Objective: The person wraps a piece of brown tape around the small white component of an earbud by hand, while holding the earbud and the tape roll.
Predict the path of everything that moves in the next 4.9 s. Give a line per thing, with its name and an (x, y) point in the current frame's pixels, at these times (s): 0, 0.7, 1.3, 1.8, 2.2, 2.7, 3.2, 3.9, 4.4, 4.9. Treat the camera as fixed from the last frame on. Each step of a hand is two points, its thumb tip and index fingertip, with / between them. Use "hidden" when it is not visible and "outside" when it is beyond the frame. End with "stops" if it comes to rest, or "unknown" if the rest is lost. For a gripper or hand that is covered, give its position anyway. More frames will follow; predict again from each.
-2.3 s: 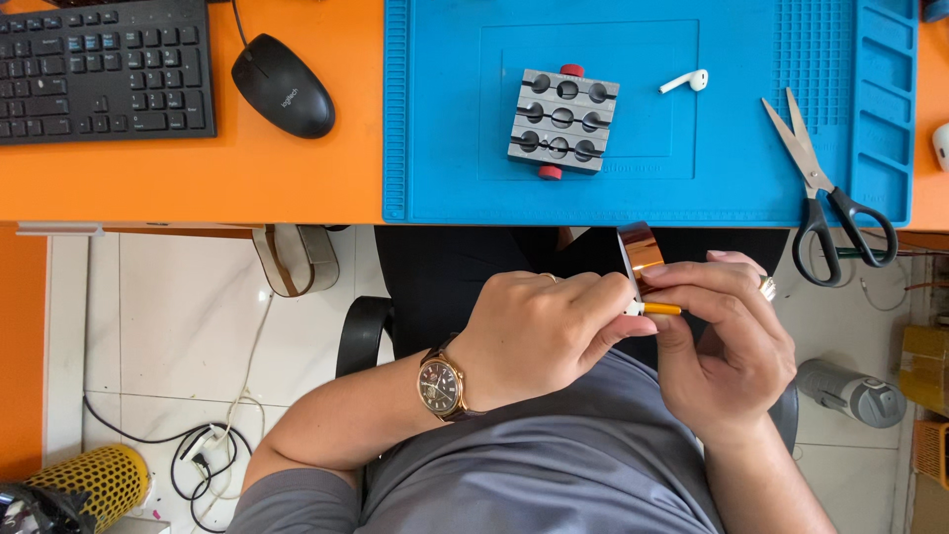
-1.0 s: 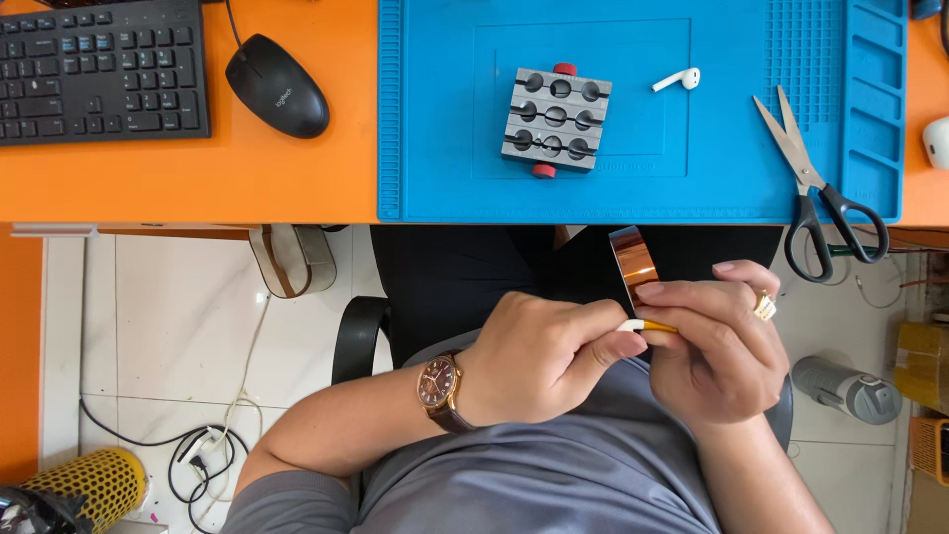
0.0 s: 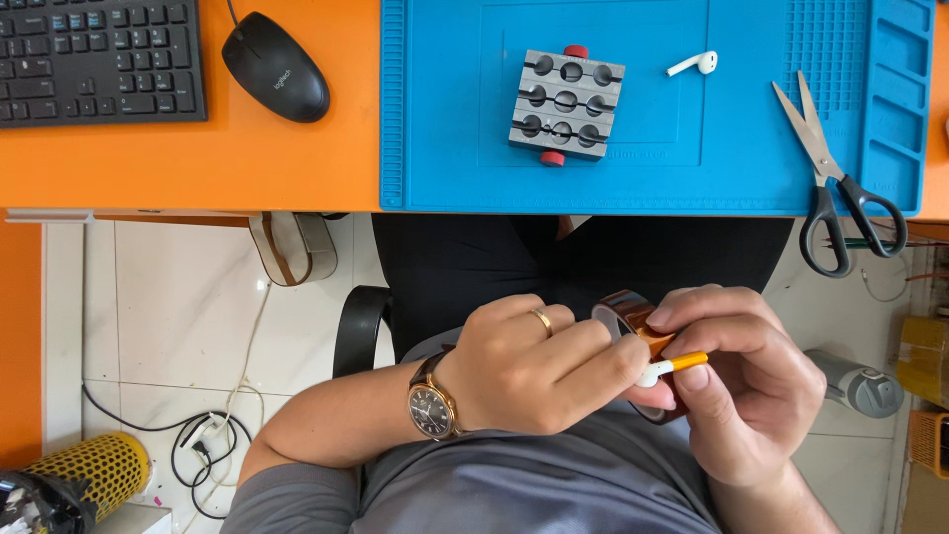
white earbud with taped stem: (669, 366) (663, 349) (695, 418) (689, 431) (675, 461) (667, 426) (664, 441) (686, 480) (689, 480) (704, 475)
roll of brown tape: (638, 344) (651, 398) (640, 331) (636, 345) (662, 345) (719, 322) (664, 358) (628, 385) (626, 387) (639, 384)
left hand: (668, 412)/(629, 346) (629, 328)/(660, 334) (654, 422)/(678, 397) (640, 469)/(674, 473) (590, 497)/(659, 494) (660, 457)/(680, 390) (657, 458)/(668, 421) (654, 494)/(674, 464) (663, 509)/(678, 465) (625, 527)/(675, 470)
right hand: (692, 361)/(670, 353) (676, 351)/(643, 340) (691, 415)/(677, 382) (673, 428)/(677, 382) (678, 420)/(684, 398) (664, 418)/(689, 405) (733, 493)/(785, 488) (761, 505)/(768, 491) (755, 479)/(771, 493) (662, 447)/(663, 439)

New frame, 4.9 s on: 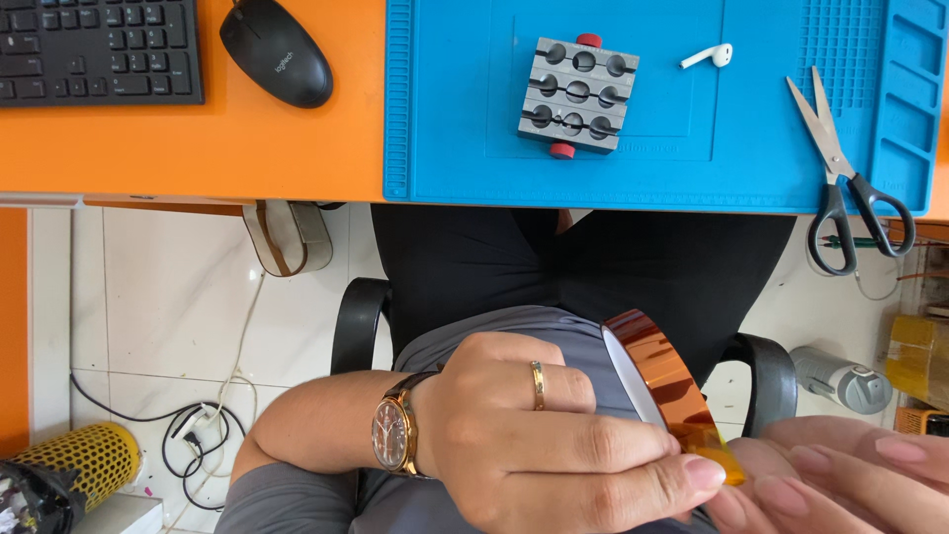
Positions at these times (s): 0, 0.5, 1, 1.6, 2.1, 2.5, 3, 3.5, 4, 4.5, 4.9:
white earbud with taped stem: (727, 473) (706, 504) (732, 479) (753, 497) (751, 526) (747, 525) (729, 516) (752, 521) (734, 483) (774, 494) (698, 433)
roll of brown tape: (658, 380) (669, 397) (672, 385) (710, 388) (697, 385) (695, 403) (703, 415) (690, 401) (713, 405) (706, 390) (682, 359)
left hand: (667, 530)/(714, 470) (656, 498)/(706, 481) (660, 495)/(715, 473) (690, 491)/(732, 481) (701, 501)/(724, 513) (681, 515)/(725, 508) (693, 522)/(723, 491) (707, 512)/(741, 496) (729, 519)/(730, 447) (735, 519)/(759, 472) (706, 471)/(740, 434)
right hand: (674, 443)/(674, 435) (763, 516)/(779, 517) unknown

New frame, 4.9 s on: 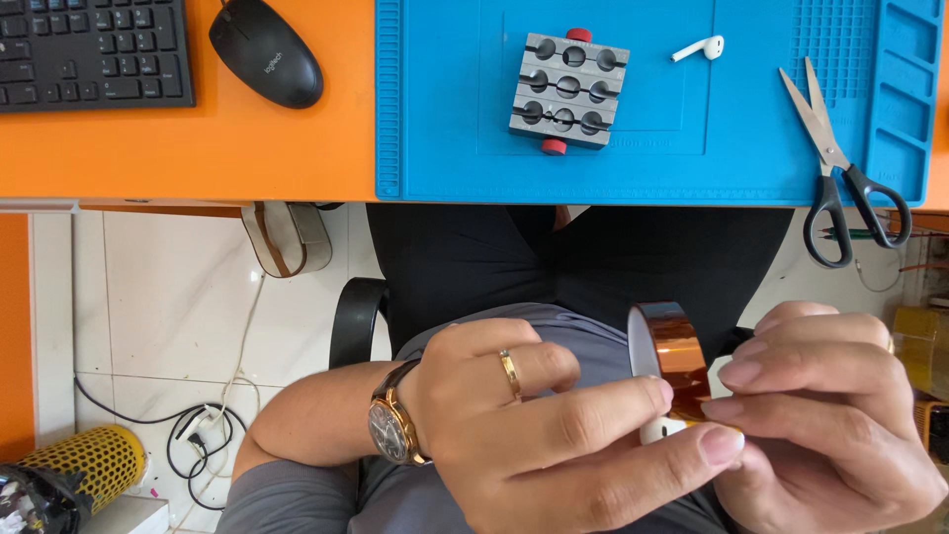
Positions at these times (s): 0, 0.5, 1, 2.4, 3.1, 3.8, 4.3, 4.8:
white earbud with taped stem: (679, 430) (691, 373) (679, 345) (678, 332) (694, 353) (721, 397) (742, 403) (753, 409)
roll of brown tape: (667, 356) (655, 309) (647, 300) (651, 277) (656, 308) (670, 331) (678, 331) (693, 330)
left hand: (678, 468)/(714, 431) (688, 396)/(658, 327) (688, 375)/(624, 328) (659, 319)/(605, 393) (705, 402)/(631, 371) (720, 427)/(637, 424) (721, 390)/(636, 455) (743, 425)/(736, 384)
right hand: (715, 448)/(727, 401) (709, 372)/(718, 355) (690, 356)/(708, 338) (677, 316)/(680, 318) (704, 357)/(694, 337) (738, 407)/(715, 371) (737, 411)/(718, 374) (746, 401)/(730, 356)

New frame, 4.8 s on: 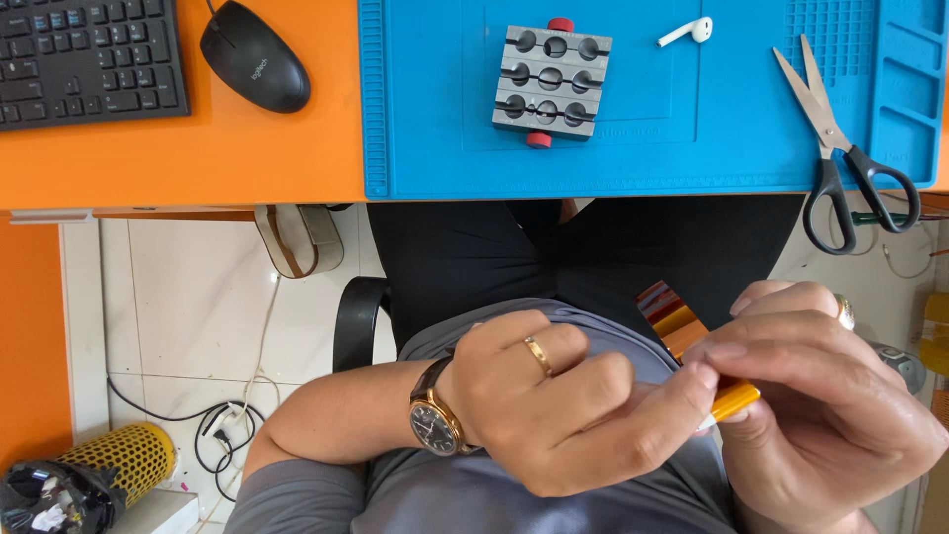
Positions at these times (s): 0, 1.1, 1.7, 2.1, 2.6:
white earbud with taped stem: (725, 405) (714, 370) (724, 357) (709, 349) (701, 359)
roll of brown tape: (672, 323) (666, 327) (699, 384) hidden hidden
left hand: (707, 421)/(703, 379) (675, 403)/(691, 387) (700, 352)/(710, 335) (696, 385)/(699, 358) (712, 396)/(654, 333)
right hand: (722, 396)/(711, 350) (717, 374)/(719, 345) (712, 359)/(715, 343) (692, 354)/(712, 315) (701, 364)/(713, 342)

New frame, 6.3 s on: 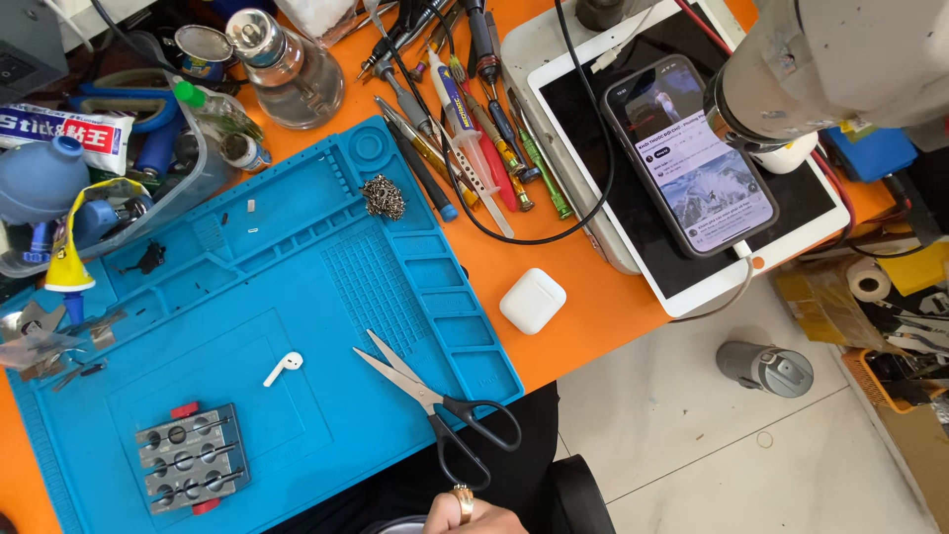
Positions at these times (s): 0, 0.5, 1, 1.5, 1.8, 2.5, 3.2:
roll of brown tape: hidden (409, 517) outside outside outside (442, 513) (436, 525)

